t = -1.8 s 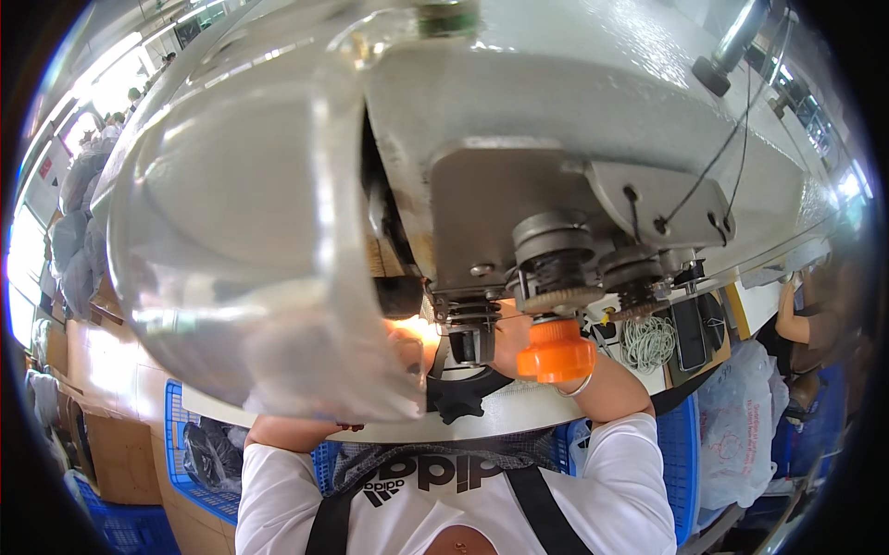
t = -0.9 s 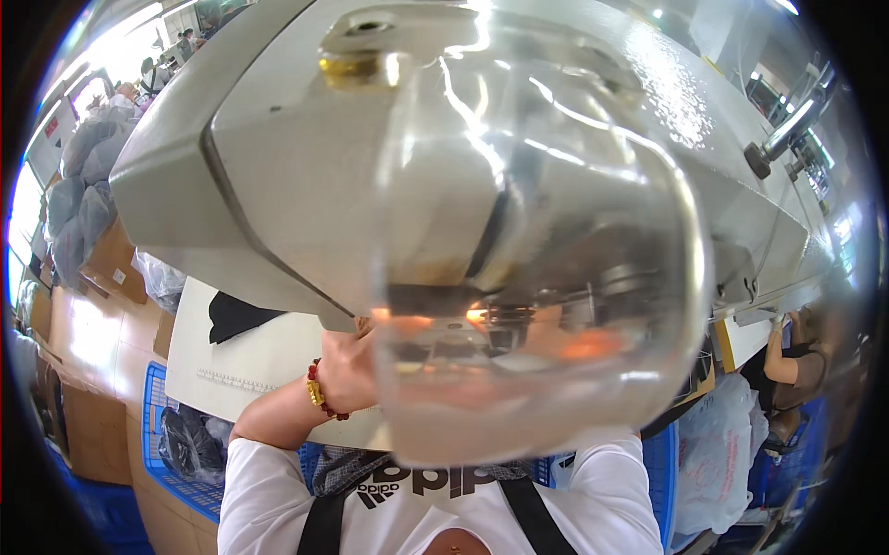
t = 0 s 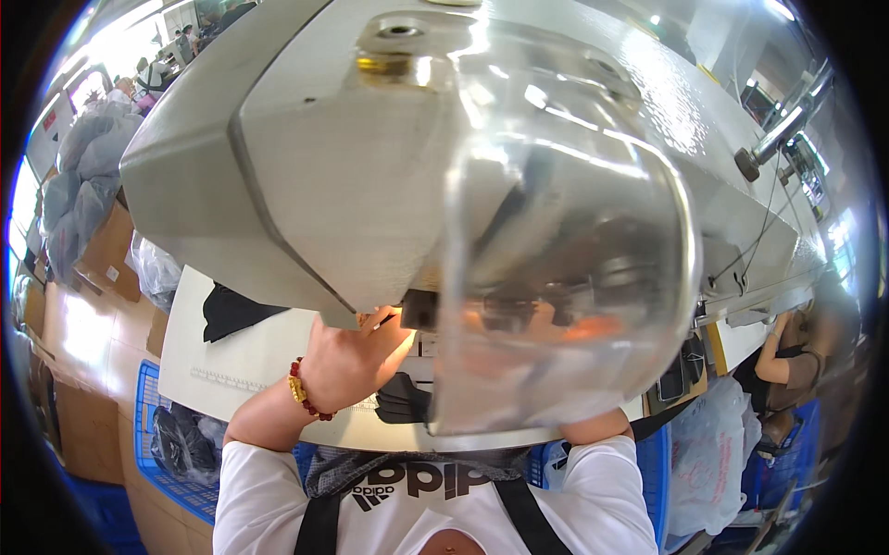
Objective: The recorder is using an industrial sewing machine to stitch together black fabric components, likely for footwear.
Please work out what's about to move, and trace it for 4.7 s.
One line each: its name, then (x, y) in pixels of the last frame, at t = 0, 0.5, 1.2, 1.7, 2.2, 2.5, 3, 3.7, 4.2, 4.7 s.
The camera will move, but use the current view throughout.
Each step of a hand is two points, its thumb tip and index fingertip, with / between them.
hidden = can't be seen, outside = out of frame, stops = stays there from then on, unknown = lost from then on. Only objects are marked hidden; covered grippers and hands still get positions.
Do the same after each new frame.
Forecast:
black stitched fabric piece: hidden hidden hidden (254, 274) (230, 307) stops
black winged fabric piece: (407, 400) (407, 400) (407, 400) (407, 400) (407, 400) (403, 426) (429, 427) hidden hidden hidden
black rounded fabric panel: hidden hidden (539, 369) (530, 369) (530, 369) (525, 365) (457, 341) hidden hidden hidden
left hand: (391, 338)/(391, 322) (397, 328)/(396, 318) (371, 269)/(375, 258) (234, 277)/(236, 275) (240, 321)/(235, 310) (399, 406)/(407, 389) (393, 393)/(403, 382) (389, 349)/(393, 346) (391, 344)/(394, 340) (390, 342)/(396, 333)
right hand: (453, 372)/(448, 343) (456, 360)/(455, 340) (553, 325)/(562, 317) (546, 393)/(556, 365) (538, 380)/(546, 363) (546, 360)/(550, 359) (482, 339)/(473, 334) (459, 354)/(458, 323) (471, 351)/(463, 327) (470, 350)/(461, 323)

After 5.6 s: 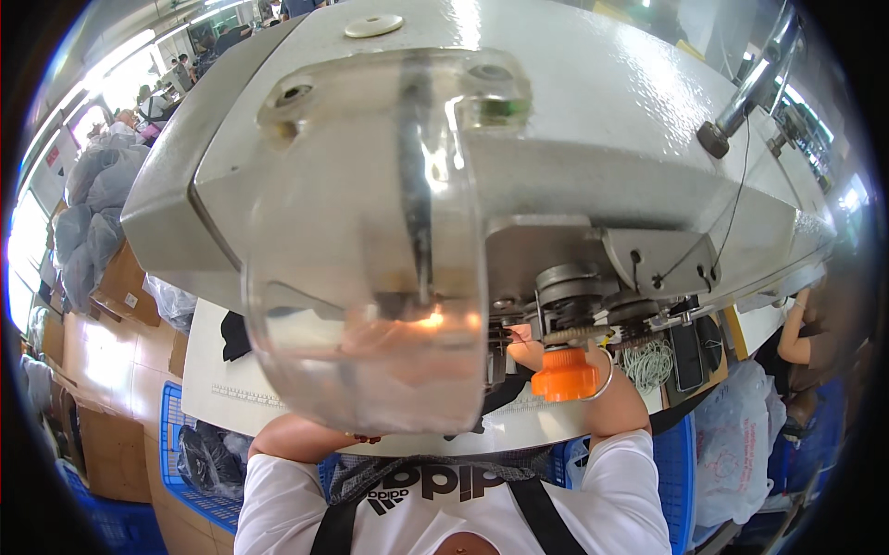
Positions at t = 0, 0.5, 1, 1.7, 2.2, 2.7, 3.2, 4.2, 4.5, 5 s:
left hand: (422, 366)/(443, 353) (412, 357)/(428, 343) (390, 350)/(400, 336) (408, 358)/(419, 343) (394, 335)/(397, 327) (394, 352)/(408, 334) (391, 345)/(404, 324) (420, 362)/(434, 353) (421, 349)/(429, 336) (419, 356)/(416, 323)
right hand: (491, 357)/(487, 338) (475, 359)/(461, 339) (461, 383)/(463, 369) (466, 394)/(473, 371) (470, 391)/(467, 367) (463, 388)/(451, 361) (463, 367)/(455, 351) (467, 364)/(458, 333) (458, 364)/(464, 337) (459, 377)/(463, 350)

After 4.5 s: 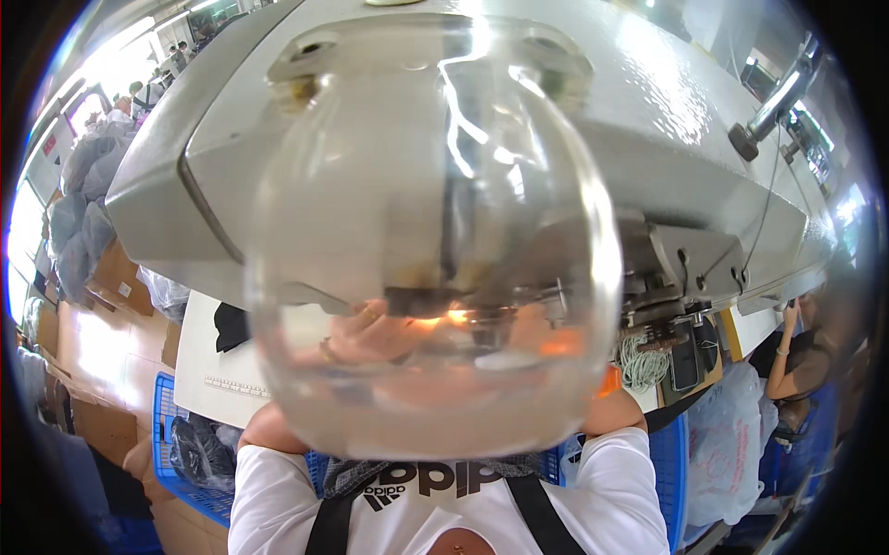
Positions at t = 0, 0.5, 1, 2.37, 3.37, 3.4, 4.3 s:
black rounded fabric panel: hidden hidden hidden (546, 355) (546, 355) (546, 355) (520, 351)
left hand: (414, 344)/(422, 331) (411, 351)/(408, 318) (397, 344)/(399, 336) (413, 258)/(413, 241) (283, 336)/(276, 317) (307, 351)/(303, 332) (418, 392)/(427, 382)
right hand: (451, 359)/(458, 332) (452, 374)/(457, 346) (456, 365)/(458, 345) (512, 354)/(507, 339) (550, 374)/(561, 350) (549, 373)/(559, 350) (541, 340)/(544, 336)

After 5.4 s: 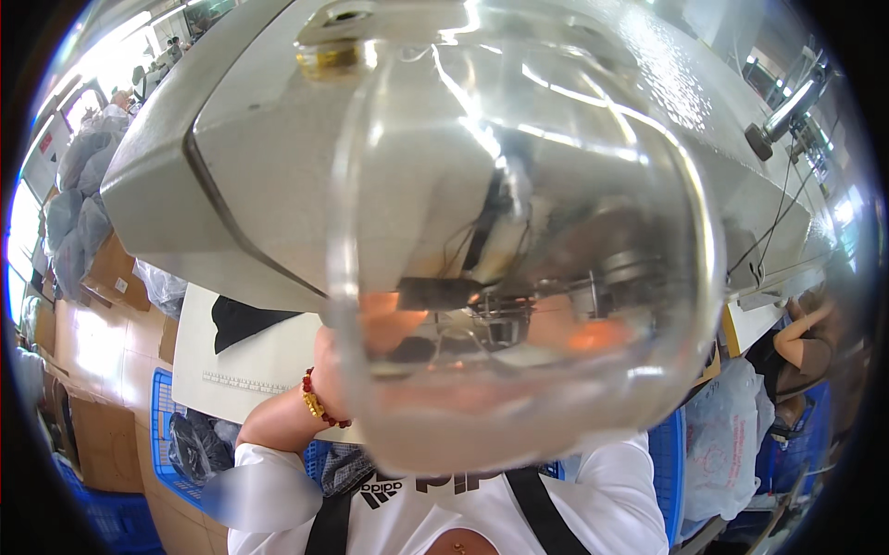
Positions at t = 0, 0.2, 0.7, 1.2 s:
left hand: (408, 368)/(397, 312) (407, 354)/(402, 312) (403, 328)/(410, 325) (404, 345)/(417, 329)

